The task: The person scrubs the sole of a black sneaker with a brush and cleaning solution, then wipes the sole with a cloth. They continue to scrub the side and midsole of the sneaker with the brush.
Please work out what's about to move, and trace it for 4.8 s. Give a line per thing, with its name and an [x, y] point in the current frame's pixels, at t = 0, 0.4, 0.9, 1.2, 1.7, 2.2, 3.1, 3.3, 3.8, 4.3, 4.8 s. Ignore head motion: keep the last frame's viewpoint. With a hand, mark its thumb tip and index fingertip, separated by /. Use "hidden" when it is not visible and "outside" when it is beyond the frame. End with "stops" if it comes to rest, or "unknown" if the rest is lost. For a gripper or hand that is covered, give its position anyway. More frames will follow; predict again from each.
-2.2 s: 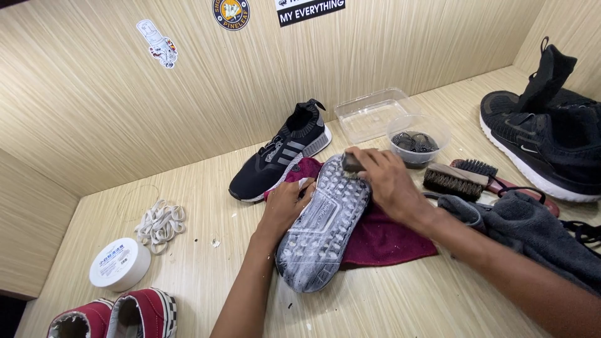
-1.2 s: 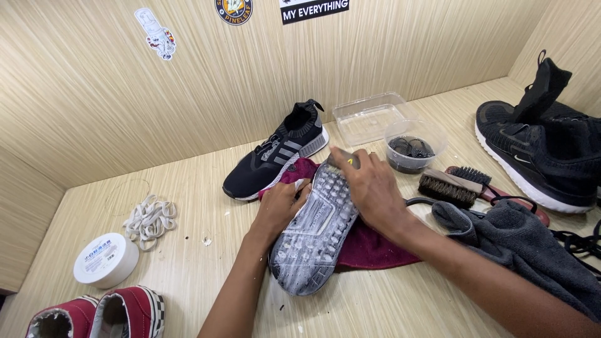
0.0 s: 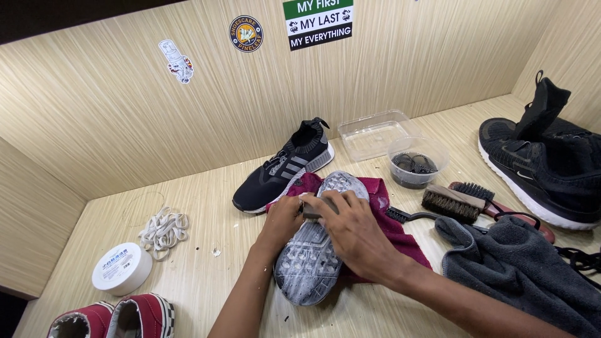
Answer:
black sneaker with soapy gray sole: [317, 239] [322, 239] [324, 239] [322, 242] [320, 241] [321, 237] [326, 231] stops
small wooden scrub brush with pale bristles: [319, 208] [307, 272] [318, 265] [347, 191] [344, 206] [330, 231] [340, 176] [312, 307] [322, 301] [304, 335] [315, 241]
left hand: [305, 210]/[304, 207] [315, 204]/[316, 200] [317, 204]/[315, 208] [317, 204]/[319, 205] [317, 202]/[316, 207] [318, 200]/[312, 204] [316, 194]/[312, 202] [314, 194]/[315, 193] [314, 197]/[314, 200] stops
right hand: [324, 222]/[303, 197] [291, 292]/[295, 262] [303, 286]/[303, 259] [331, 195]/[342, 186] [328, 213]/[338, 204] [314, 238]/[319, 223] [327, 181]/[336, 176] [288, 335]/[293, 297] [298, 314]/[313, 286] outside/[286, 317] [294, 249]/[305, 240]

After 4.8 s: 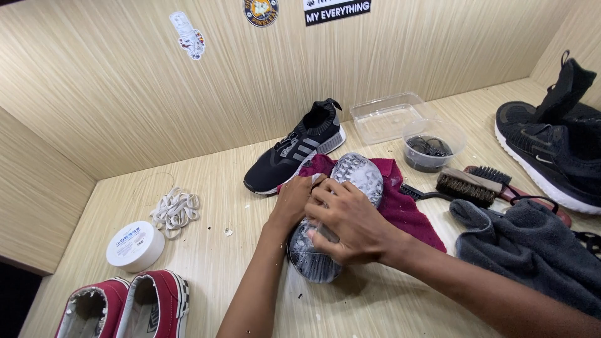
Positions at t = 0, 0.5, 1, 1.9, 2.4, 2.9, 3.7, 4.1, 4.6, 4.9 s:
black sneaker with soapy gray sole: [333, 217] [336, 216] [329, 219] [335, 226] [331, 226] [331, 225] [336, 220] [335, 226] stops
small wooden scrub brush with pale bristles: [327, 226] [314, 283] [323, 244] [353, 171] [350, 181] [346, 186] [325, 267] [339, 248] [335, 252] [356, 182]
left hand: [326, 186]/[323, 190] [325, 182]/[323, 188] [323, 189]/[325, 191] [330, 188]/[331, 188] [328, 188]/[328, 189] [329, 188]/[330, 187] [329, 184]/[329, 179] [329, 190]/[331, 187] stops
right hand: [306, 234]/[316, 225] [295, 301]/[305, 273] [306, 256]/[309, 242] [341, 175]/[351, 170] [336, 185]/[348, 179] [332, 195]/[342, 179] [306, 285]/[305, 251] [316, 261]/[327, 238] [311, 265]/[326, 243] [338, 188]/[356, 184]

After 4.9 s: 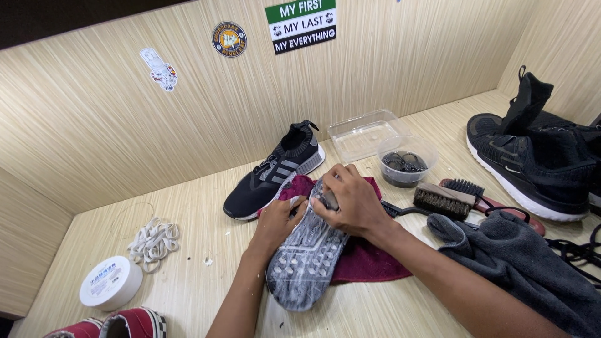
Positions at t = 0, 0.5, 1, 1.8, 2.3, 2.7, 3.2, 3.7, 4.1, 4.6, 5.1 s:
small wooden scrub brush with pale bristles: [329, 196] [326, 199] [309, 235] [323, 205] [307, 263] [308, 246] [310, 241] [307, 243] [329, 193] [321, 199] [311, 226]
left hand: [305, 205]/[308, 205] [307, 205]/[310, 203] [302, 212]/[289, 222] [307, 209]/[302, 221] [306, 211]/[298, 226] [306, 213]/[308, 211] [304, 214]/[302, 215] [298, 214]/[302, 215] [303, 203]/[304, 202] [303, 204]/[304, 206] [305, 202]/[307, 200]
right hand: [311, 203]/[329, 197] [310, 203]/[321, 190] [290, 250]/[295, 213] [304, 214]/[315, 196] [284, 287]/[291, 255] [284, 264]/[291, 232] [289, 265]/[297, 238] [286, 264]/[294, 239] [306, 203]/[318, 178] [304, 215]/[313, 192] [291, 241]/[297, 214]

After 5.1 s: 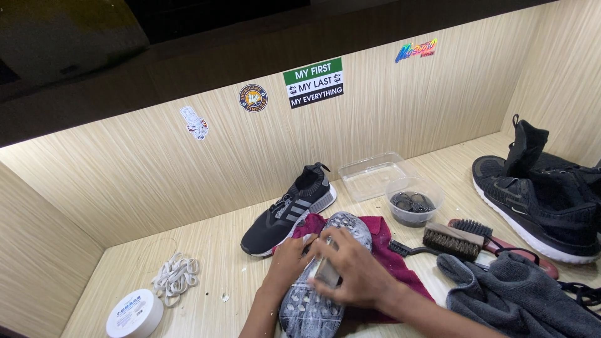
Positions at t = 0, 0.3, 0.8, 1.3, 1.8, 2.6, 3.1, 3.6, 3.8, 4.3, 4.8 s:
small wooden scrub brush with pale bristles: [326, 269] [331, 265] [340, 248] [341, 245] [332, 248] [317, 295] [310, 298] [286, 316] [303, 284] outside outside
left hand: [320, 244]/[322, 241] [317, 241]/[319, 238] [319, 242]/[321, 242] [318, 239]/[320, 239] [321, 240]/[322, 244] [322, 247]/[316, 254] [323, 240]/[319, 256] [318, 245]/[320, 250] [319, 251]/[319, 254] [321, 239]/[316, 251] [320, 241]/[320, 246]
right hand: [307, 283]/[312, 256] [312, 279]/[320, 250] [320, 259]/[336, 241] [323, 251]/[339, 239] [315, 259]/[329, 240] [297, 310]/[308, 282] [290, 316]/[304, 288] [261, 329]/[281, 299] [282, 295]/[296, 271] outside/[310, 328] outside

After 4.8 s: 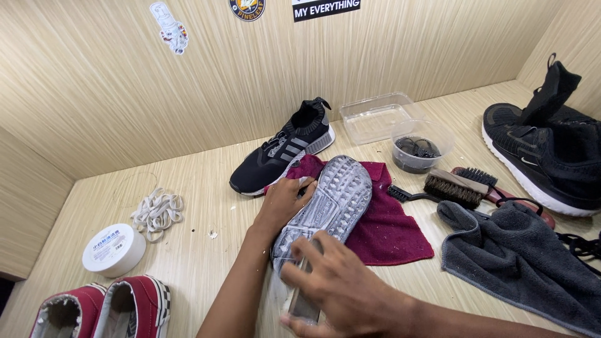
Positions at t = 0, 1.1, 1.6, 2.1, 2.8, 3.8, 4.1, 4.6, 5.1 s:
small wooden scrub brush with pale bristles: [304, 296] [306, 240] [312, 246] [319, 235] [325, 251] [334, 216] [326, 212] [324, 249] [318, 268]
right hand: [277, 321]/[293, 280] [285, 255]/[299, 224] [289, 265]/[305, 238] [300, 250]/[312, 224] [313, 269]/[311, 243] [317, 224]/[327, 207] [310, 221]/[318, 202] [299, 264]/[307, 238] [291, 290]/[301, 261]

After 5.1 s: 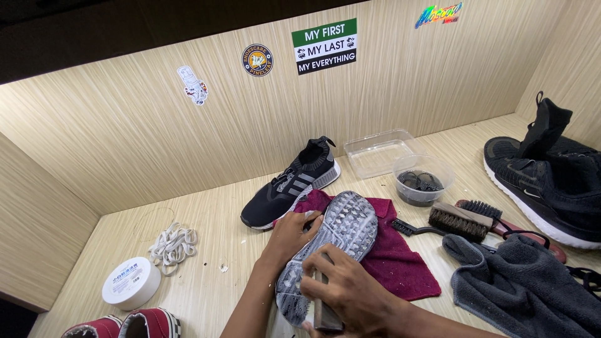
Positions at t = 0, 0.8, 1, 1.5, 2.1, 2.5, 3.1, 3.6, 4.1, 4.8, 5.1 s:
small wooden scrub brush with pale bristles: [325, 302] [347, 233] [316, 297] [321, 308] [347, 222] [339, 246] [357, 215] [362, 206] [352, 210] [322, 298] [345, 232]
left hand: [322, 217]/[324, 219] [323, 217]/[323, 223] [323, 217]/[317, 230] [326, 218]/[327, 225] [326, 217]/[318, 232] [326, 218]/[319, 231] [323, 217]/[316, 231] [322, 218]/[310, 233] [320, 219]/[319, 226] [318, 216]/[308, 231] [318, 216]/[314, 229]
right hand: [299, 325]/[309, 296] [326, 240]/[342, 224] [292, 323]/[302, 288] [294, 329]/[304, 296] [330, 233]/[341, 218] [321, 253]/[329, 229] [340, 218]/[353, 211] [346, 207]/[361, 206] [334, 215]/[352, 205] [300, 318]/[310, 285] [326, 237]/[339, 221]

